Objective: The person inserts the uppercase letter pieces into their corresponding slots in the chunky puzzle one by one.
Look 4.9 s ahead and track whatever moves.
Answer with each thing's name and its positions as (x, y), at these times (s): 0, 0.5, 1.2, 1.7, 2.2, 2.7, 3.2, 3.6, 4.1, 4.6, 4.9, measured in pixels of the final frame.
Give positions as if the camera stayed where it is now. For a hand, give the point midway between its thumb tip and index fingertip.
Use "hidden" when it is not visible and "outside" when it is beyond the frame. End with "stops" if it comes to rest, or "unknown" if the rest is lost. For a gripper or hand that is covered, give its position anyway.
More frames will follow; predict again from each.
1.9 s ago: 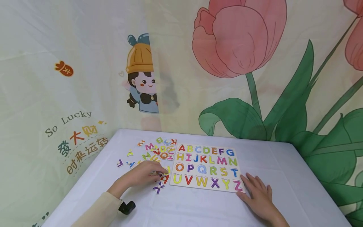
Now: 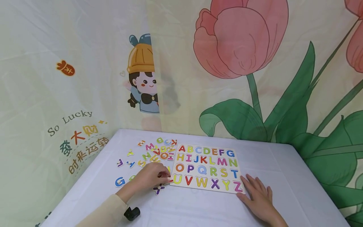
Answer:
red letter A piece: (170, 180) (168, 181) (172, 181) (181, 180) (188, 180) stops
left hand: (168, 180) (167, 180) (171, 180) (181, 178) (188, 178) (188, 179) (181, 174) (164, 179) (159, 188) (159, 189) (164, 183)

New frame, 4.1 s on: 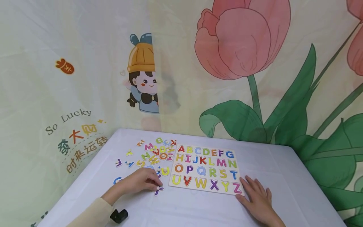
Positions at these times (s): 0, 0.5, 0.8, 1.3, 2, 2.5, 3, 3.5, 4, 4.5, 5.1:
purple letter X piece: (158, 189) (158, 190) (163, 185) (179, 179) (208, 184) (214, 186) stops
left hand: (158, 189) (158, 190) (163, 184) (178, 178) (208, 182) (214, 184) (215, 185) (203, 175) (170, 167) (164, 171) (164, 172)

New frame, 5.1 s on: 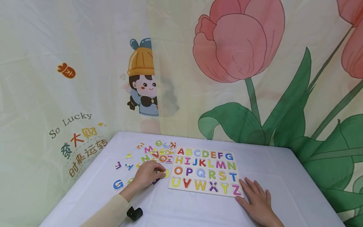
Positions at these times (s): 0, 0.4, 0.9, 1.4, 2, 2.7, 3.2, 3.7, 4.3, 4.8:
yellow letter U piece: (166, 174) (166, 173) (173, 178) (177, 182) stops
left hand: (164, 174) (164, 173) (171, 177) (175, 181) (175, 182) (166, 174) (154, 176) (155, 181) (160, 180) (160, 182)

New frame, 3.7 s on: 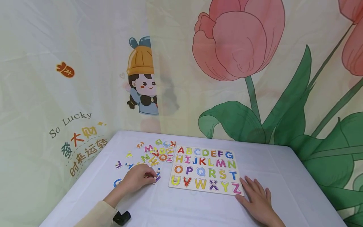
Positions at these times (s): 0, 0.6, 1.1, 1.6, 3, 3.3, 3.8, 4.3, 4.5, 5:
purple letter P piece: (157, 178) (161, 180) (162, 182) (162, 182) (182, 172) (188, 170) stops
left hand: (155, 180) (160, 179) (160, 180) (160, 182) (182, 171) (187, 170) stops

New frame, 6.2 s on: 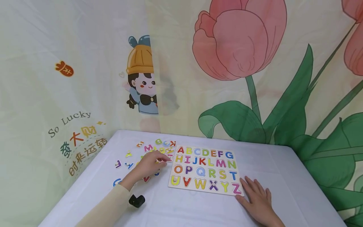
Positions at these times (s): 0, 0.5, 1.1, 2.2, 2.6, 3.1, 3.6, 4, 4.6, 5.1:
blue letter J piece: (157, 173) (157, 173) (157, 172) (186, 163) (194, 161) stops
left hand: (167, 163) (156, 171) (158, 173) (187, 164) (194, 161) (195, 160) (196, 160) (196, 160) (176, 151) (168, 154)

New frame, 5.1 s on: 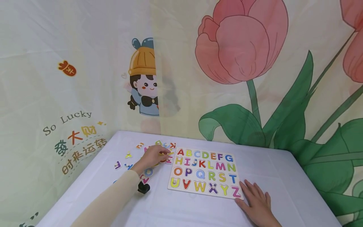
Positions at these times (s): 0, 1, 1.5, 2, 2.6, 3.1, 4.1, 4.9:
pink letter I piece: (169, 161) (168, 162) (168, 166) (170, 168) (171, 167) (166, 167) (165, 167) (175, 163)
left hand: (168, 156) (168, 161) (166, 166) (169, 166) (169, 166) (165, 168) (165, 168) (175, 161)

